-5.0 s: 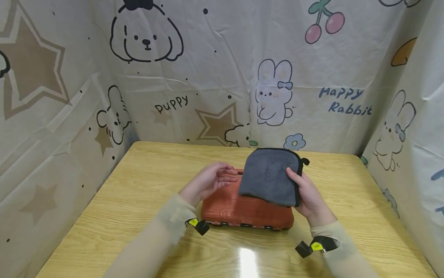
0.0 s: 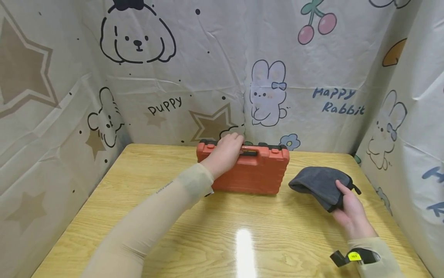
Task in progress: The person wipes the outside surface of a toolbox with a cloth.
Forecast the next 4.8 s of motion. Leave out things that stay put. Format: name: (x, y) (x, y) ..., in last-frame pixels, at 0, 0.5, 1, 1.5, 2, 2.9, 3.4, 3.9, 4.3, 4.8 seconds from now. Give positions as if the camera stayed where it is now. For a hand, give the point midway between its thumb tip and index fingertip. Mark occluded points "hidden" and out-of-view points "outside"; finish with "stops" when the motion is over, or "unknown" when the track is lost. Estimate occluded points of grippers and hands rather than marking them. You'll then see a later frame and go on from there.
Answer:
red and black plastic toolbox: (243, 171) (243, 171) (244, 177) (244, 187) (244, 193) (245, 201) stops
left hand: (237, 149) (241, 161) (236, 173) (237, 194) (237, 212) (240, 231) (243, 230) (243, 205) (209, 171) (201, 172)

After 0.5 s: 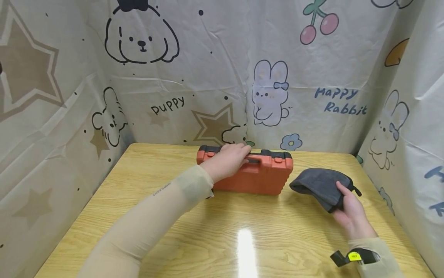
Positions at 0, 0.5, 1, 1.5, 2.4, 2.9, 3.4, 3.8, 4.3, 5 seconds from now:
red and black plastic toolbox: (245, 171) (246, 176) (246, 186) (246, 193) (247, 200) stops
left hand: (244, 160) (238, 172) (239, 193) (239, 210) (242, 230) (245, 228) (245, 203) (211, 170) (203, 171) (205, 175)

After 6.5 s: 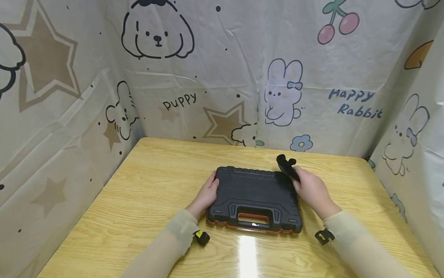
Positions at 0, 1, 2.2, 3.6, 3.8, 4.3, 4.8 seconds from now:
folded gray cloth: (289, 169) (286, 185) (289, 207) (281, 181) (280, 177) (276, 173) (274, 176)
right hand: (285, 173) (280, 196) (282, 221) (273, 191) (272, 185) (267, 177) (266, 183)

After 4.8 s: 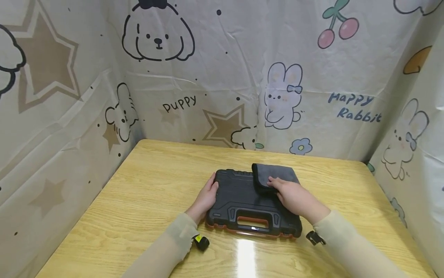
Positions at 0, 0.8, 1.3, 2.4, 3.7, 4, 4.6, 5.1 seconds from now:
folded gray cloth: (274, 179) (277, 206) (279, 216) (272, 191) (265, 178) (264, 187) (264, 202) (264, 206)
right hand: (266, 186) (270, 220) (271, 230) (264, 200) (256, 185) (253, 196) (251, 214) (252, 217)

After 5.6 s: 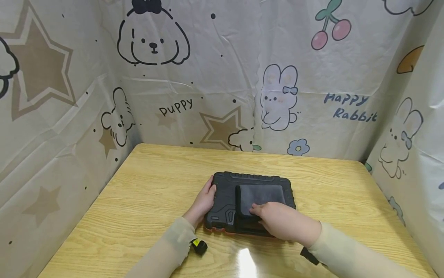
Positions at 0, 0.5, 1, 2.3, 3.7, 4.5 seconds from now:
folded gray cloth: (260, 203) (256, 187) (254, 178) (249, 184) (245, 206) (244, 196)
right hand: (249, 215) (245, 195) (243, 186) (239, 193) (237, 219) (235, 205)

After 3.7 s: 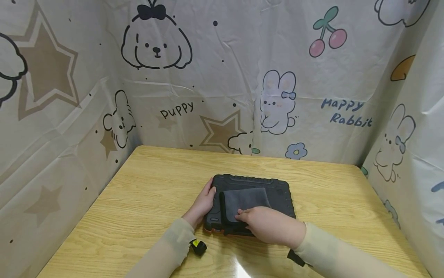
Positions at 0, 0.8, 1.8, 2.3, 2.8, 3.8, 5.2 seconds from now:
folded gray cloth: (244, 208) (243, 198) (238, 181) (233, 179) (232, 182) (233, 205) (231, 199)
right hand: (237, 221) (235, 207) (229, 189) (223, 186) (221, 191) (223, 219) (219, 208)

